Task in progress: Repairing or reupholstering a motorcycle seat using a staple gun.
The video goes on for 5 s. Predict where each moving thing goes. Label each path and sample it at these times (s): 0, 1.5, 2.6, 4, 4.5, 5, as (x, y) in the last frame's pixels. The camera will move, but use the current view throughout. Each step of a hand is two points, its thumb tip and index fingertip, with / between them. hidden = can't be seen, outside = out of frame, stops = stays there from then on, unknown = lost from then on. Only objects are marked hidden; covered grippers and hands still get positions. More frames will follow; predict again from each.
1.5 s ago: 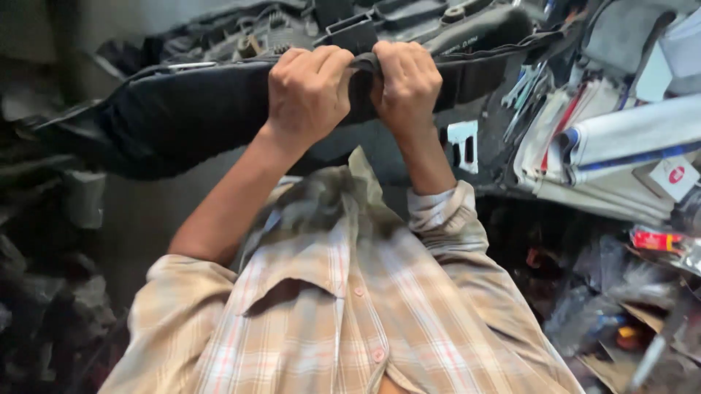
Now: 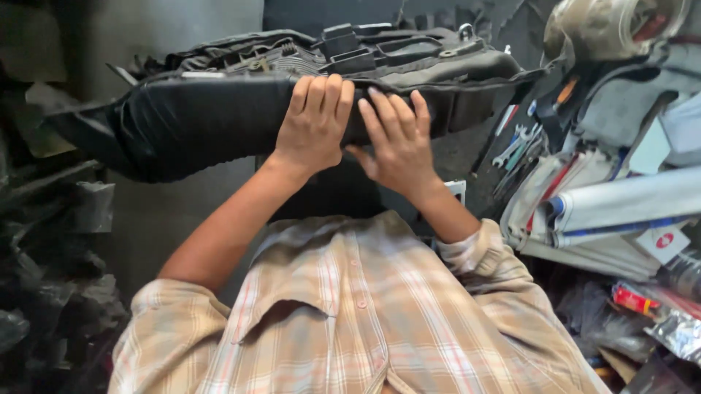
black motorcycle seat: (307, 93) (333, 125) (323, 129) (324, 144) (322, 137) (324, 122)
metal staple gun: (456, 193) (437, 168) (356, 170) (350, 154) (353, 163) (418, 190)
left hand: (340, 127)/(346, 82) (340, 163)/(351, 152) (342, 157)/(339, 156) (345, 174)/(338, 124) (343, 172)/(340, 121) (350, 111)/(335, 84)
right hand: (360, 139)/(367, 110) (420, 173)/(441, 167) (369, 196)/(365, 188) (362, 187)/(363, 183) (377, 203)/(370, 191) (368, 158)/(359, 162)

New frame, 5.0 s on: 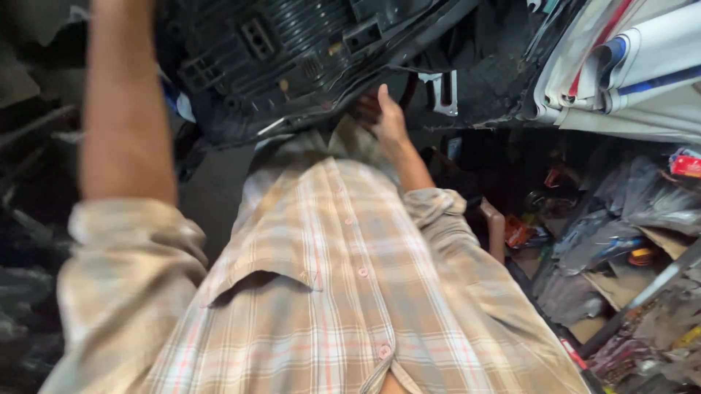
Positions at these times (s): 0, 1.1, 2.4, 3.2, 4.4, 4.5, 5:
black motorcycle seat: (312, 49) (292, 45) (324, 36) (316, 55) (352, 46) stops
metal staple gun: (441, 92) (441, 92) (441, 92) (441, 92) hidden hidden (407, 113)
left hand: (340, 30)/outside (383, 135)/(396, 128) (315, 18)/(298, 26) (346, 116)/(354, 52) (362, 108)/(365, 99) stops

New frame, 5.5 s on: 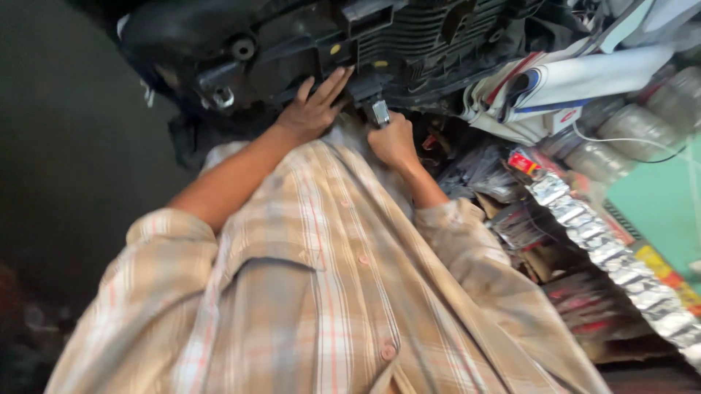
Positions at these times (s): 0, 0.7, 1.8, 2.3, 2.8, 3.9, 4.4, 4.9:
black motorcycle seat: (340, 53) (328, 44) (356, 29) (413, 59) (408, 33) (437, 82) (412, 78) outside
metal staple gun: (378, 112) (364, 117) hidden hidden hidden hidden hidden (503, 143)
right hand: (371, 128)/(375, 127) (358, 139)/(359, 136) (434, 81)/(425, 65) unknown

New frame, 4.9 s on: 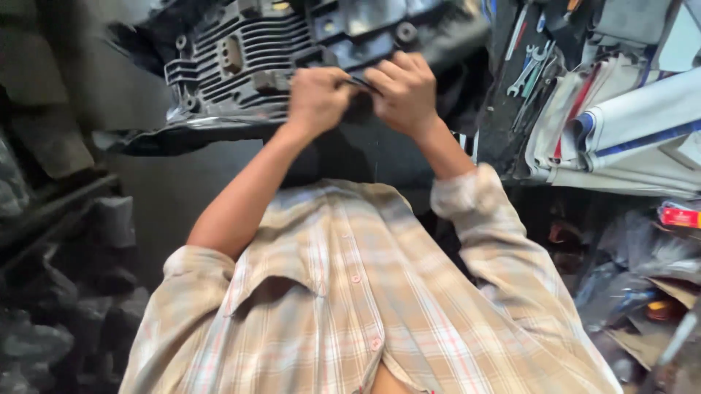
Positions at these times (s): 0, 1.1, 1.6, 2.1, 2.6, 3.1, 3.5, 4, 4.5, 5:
black motorcycle seat: (296, 55) (280, 80) (285, 76) (266, 74) (264, 80) (268, 71) (273, 74) (280, 74) (265, 73) (280, 73)
metal staple gun: (464, 144) (464, 144) (433, 139) (329, 82) (325, 63) (332, 77) (341, 86) (358, 108) (342, 105) (351, 107)
left hand: (351, 80)/(349, 73) (343, 105)/(287, 53) (347, 103)/(308, 76) (341, 94)/(308, 70) (331, 93)/(312, 74) (340, 82)/(316, 61) (341, 124)/(307, 70) (339, 107)/(310, 68) (332, 101)/(305, 63) (317, 102)/(312, 73)
right hand: (366, 85)/(368, 77) (398, 150)/(420, 132) (426, 167)/(426, 145) (353, 135)/(361, 127) (347, 120)/(355, 125) (362, 137)/(357, 125) (360, 127)/(366, 128) (357, 137)/(362, 129) (354, 132)/(354, 130) (344, 131)/(358, 133)

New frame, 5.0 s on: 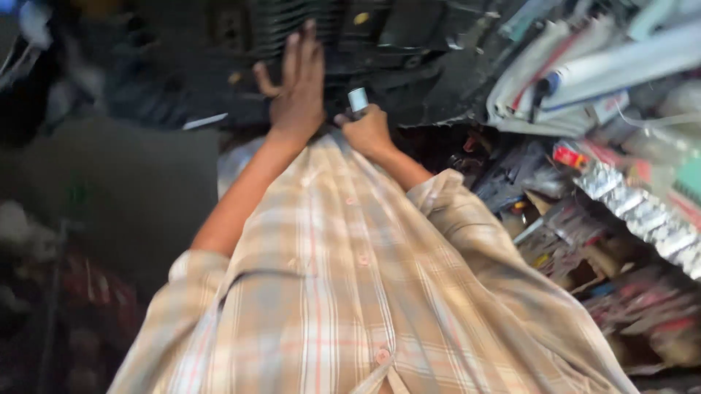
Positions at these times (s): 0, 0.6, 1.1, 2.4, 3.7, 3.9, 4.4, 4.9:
black motorcycle seat: (268, 44) (310, 57) (292, 63) (294, 56) (262, 52) (283, 64) (307, 74) (308, 66)
metal staple gun: (357, 103) (418, 130) (420, 140) (413, 126) (412, 115) (413, 151) (472, 146) (472, 146)
left hand: (313, 86)/(312, 52) (348, 122)/(334, 46) (373, 111)/(402, 66) (385, 112)/(406, 23) (383, 67)/(401, 17) (386, 108)/(413, 45) (385, 112)/(399, 57) (396, 136)/(391, 89)
right hand: (341, 122)/(356, 123) (396, 128)/(396, 125) (392, 100)/(387, 111) (378, 132)/(407, 126) (398, 147)/(402, 135) (395, 157)/(402, 152) (441, 96)/(418, 94) (421, 110)/(408, 114)

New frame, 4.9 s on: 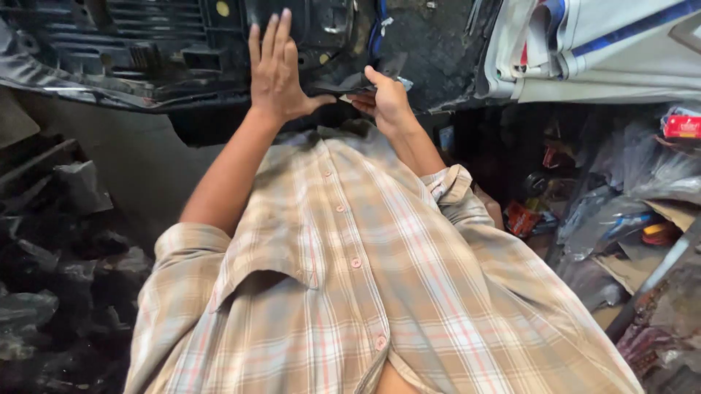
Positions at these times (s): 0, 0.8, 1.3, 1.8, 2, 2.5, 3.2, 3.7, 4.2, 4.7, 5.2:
black motorcycle seat: (192, 44) (175, 41) (174, 46) (168, 15) (144, 5) outside outside outside (132, 6) outside outside
metal staple gun: (403, 84) (403, 84) (403, 84) (403, 84) (403, 84) (403, 84) (378, 76) (363, 70) (376, 12) outside outside
left hand: (332, 105)/(294, 48) (334, 108)/(336, 45) (327, 109)/(351, 72) (310, 71)/(333, 29) (305, 68)/(326, 22) (304, 62)/(319, 18) (304, 62)/(323, 8) (306, 65)/(321, 3) (304, 62)/(320, 1) (309, 37)/outside (306, 41)/outside
right hand: (370, 72)/(359, 82) (385, 58)/(389, 51) (359, 76)/(368, 78) (353, 28)/(364, 30) (353, 13)/(365, 21) (323, 12)/(340, 25) (319, 53)/(331, 20) (323, 116)/(344, 80) (392, 56)/(388, 39) (366, 8)/outside (384, 20)/(383, 11)

